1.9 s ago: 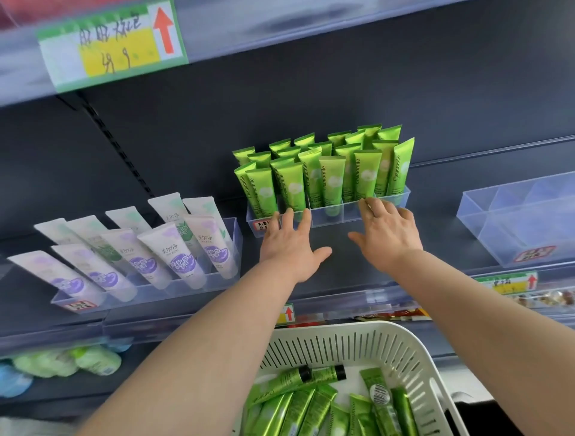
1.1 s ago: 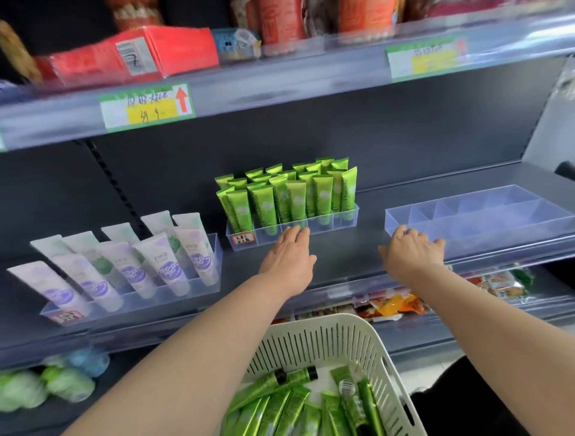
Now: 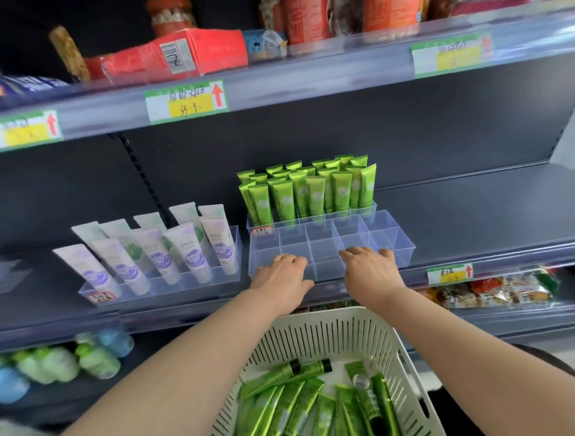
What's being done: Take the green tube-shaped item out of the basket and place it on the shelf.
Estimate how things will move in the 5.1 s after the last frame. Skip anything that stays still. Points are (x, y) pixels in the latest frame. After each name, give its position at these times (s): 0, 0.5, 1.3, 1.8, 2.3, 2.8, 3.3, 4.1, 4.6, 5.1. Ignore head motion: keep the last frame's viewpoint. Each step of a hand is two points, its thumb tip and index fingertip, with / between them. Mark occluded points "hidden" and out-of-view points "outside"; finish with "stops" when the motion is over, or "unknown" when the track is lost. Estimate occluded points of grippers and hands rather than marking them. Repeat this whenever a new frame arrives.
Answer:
clear plastic divided tray: (331, 247) (316, 251) stops
green tube with black cap: (323, 416) (323, 416) (323, 416) (323, 416) (322, 434) (332, 415) (313, 379) (347, 210) (362, 198) (358, 204)
green tube with black cap: (351, 414) (351, 414) (351, 414) (357, 435) (356, 392) (349, 392) (348, 368) (388, 216) (389, 206) (381, 195)
left hand: (313, 278)/(305, 260) (294, 294)/(298, 267) (279, 400)/(287, 383) (281, 408)/(289, 394) (310, 420)/(319, 396) (326, 418)/(324, 406) (315, 357)/(313, 361) (336, 186)/(338, 173) (357, 177)/(361, 171) (353, 183)/(357, 174)
right hand: (353, 267)/(341, 252) (334, 296)/(320, 277) (358, 401)/(335, 384) (345, 407)/(343, 404) (355, 367)/(350, 368) (350, 372)/(335, 364) (351, 349)/(333, 343) (397, 181)/(385, 179) (398, 176)/(390, 176) (388, 160)/(379, 160)

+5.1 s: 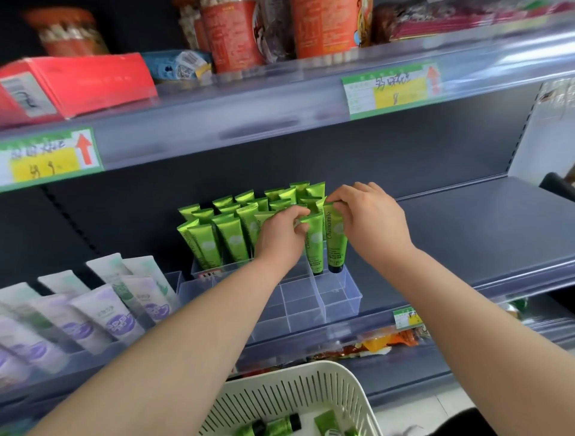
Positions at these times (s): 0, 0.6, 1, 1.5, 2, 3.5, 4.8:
green tube with black cap: (335, 237) (331, 256) (326, 265) stops
green tube with black cap: outside outside outside outside outside outside (244, 335)
green tube with black cap: outside outside outside outside outside outside (306, 343)
left hand: (305, 221)/(310, 210) (285, 231)/(297, 219) (273, 254)/(288, 246) (235, 386)/(253, 376) outside outside (233, 302)/(236, 288)
right hand: (340, 198)/(330, 198) (336, 225)/(321, 223) (326, 232)/(316, 222) (298, 370)/(296, 358) outside outside/(309, 428) (307, 310)/(297, 294)

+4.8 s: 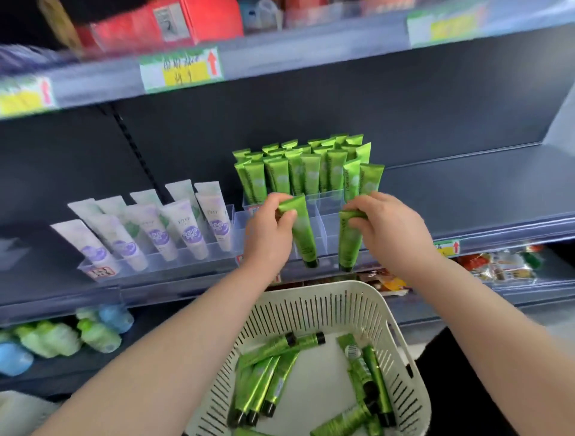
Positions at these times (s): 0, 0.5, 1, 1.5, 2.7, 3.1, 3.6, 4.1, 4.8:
green tube with black cap: (302, 230) (324, 173) (328, 190) stops
green tube with black cap: (349, 240) (361, 197) (362, 191) (344, 175) (341, 192) stops
green tube with black cap: (249, 391) (249, 391) (249, 391) (249, 391) (249, 391) (249, 391) hidden hidden (264, 375)
green tube with black cap: (343, 422) (343, 422) (343, 422) (343, 422) (343, 422) (343, 422) (329, 427) (316, 395) (320, 360)
left hand: (292, 209)/(295, 198) (315, 153)/(319, 145) (324, 169)/(327, 164) (306, 184)/(309, 168) (295, 221)/(303, 208) (272, 309)/(289, 297) (274, 368)/(282, 356) (273, 367)/(279, 355) (265, 380)/(267, 377)
right hand: (353, 214)/(344, 204) (369, 166)/(358, 160) (369, 160)/(359, 157) (352, 144)/(343, 137) (332, 217)/(322, 207) (321, 309)/(308, 299) (337, 405)/(322, 399) (335, 405)/(316, 386) (316, 348)/(312, 337)

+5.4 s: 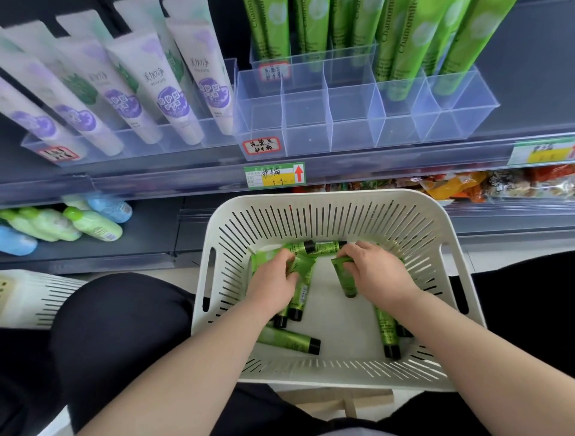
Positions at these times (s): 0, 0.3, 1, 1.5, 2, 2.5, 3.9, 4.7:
green tube with black cap: (299, 267) (311, 258) (320, 7) outside outside (343, 32) (336, 40) (336, 40)
green tube with black cap: (345, 275) (352, 255) outside (359, 47) stops
green tube with black cap: (281, 315) (281, 315) (281, 315) (281, 315) (281, 315) (281, 315) (281, 315) (269, 292)
green tube with black cap: (300, 295) (300, 295) (300, 295) (300, 295) (300, 295) (300, 295) (300, 295) (309, 283)
left hand: (300, 270)/(296, 258) (313, 237)/(312, 232) outside outside outside outside (267, 262)/(279, 251) (277, 268)/(282, 257)
right hand: (344, 257)/(337, 248) (356, 236)/(345, 226) outside outside (412, 7)/outside (417, 37)/(404, 22) (344, 261)/(329, 254) (327, 309)/(334, 298)

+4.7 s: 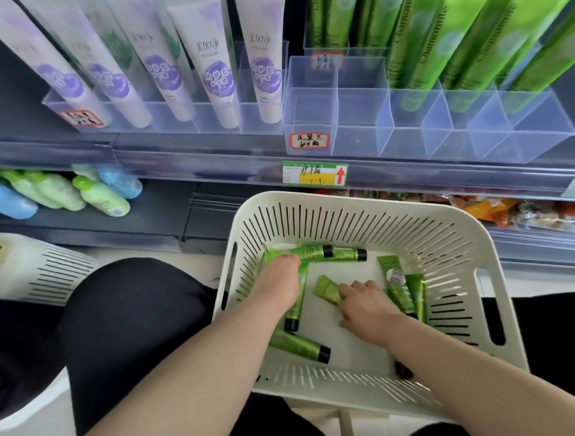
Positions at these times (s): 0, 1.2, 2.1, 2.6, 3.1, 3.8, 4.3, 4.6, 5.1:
green tube with black cap: (296, 298) (334, 305) (342, 284) (332, 240) (354, 54) (354, 41) (358, 36) (351, 35) (351, 35)
green tube with black cap: (331, 291) (376, 291) (383, 292) (392, 254) (454, 107) (439, 77) (425, 22) (389, 20) (366, 58)
left hand: (294, 269)/(300, 258) (327, 303)/(321, 280) (343, 287)/(340, 280) (338, 215)/(341, 206) outside outside outside (335, 17)/outside (314, 39)/(350, 26)
right hand: (341, 318)/(347, 307) (371, 269)/(367, 259) (388, 274)/(382, 268) (402, 237)/(393, 227) (530, 23)/outside outside outside outside outside

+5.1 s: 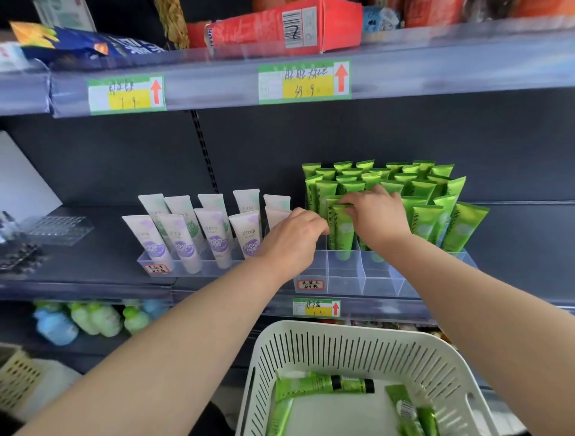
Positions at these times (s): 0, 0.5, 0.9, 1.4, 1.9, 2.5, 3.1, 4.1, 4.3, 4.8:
green tube with black cap: (307, 386) (307, 386) (307, 386) (307, 386) (307, 386) (312, 382) (328, 422) (334, 290) (323, 247) (311, 215)
green tube with barcode sticker: (404, 411) (404, 411) (404, 411) (401, 404) (375, 423) (370, 419) (374, 429) (382, 300) (374, 255) (360, 234)
left hand: (309, 232)/(329, 225) (321, 262)/(335, 256) (334, 335)/(352, 335) (313, 401)/(325, 386) (309, 407)/(320, 390) (293, 408)/(306, 365) (310, 419)/(308, 406) (334, 262)/(336, 248) (319, 215)/(323, 203) (313, 191)/(317, 183)
right hand: (350, 204)/(341, 196) (362, 260)/(360, 252) (386, 357)/(379, 345) (409, 434)/(393, 394) outside/(385, 408) (362, 411)/(364, 407) (366, 408)/(363, 397) (390, 278)/(382, 263) (385, 231)/(379, 215) (365, 209)/(360, 196)

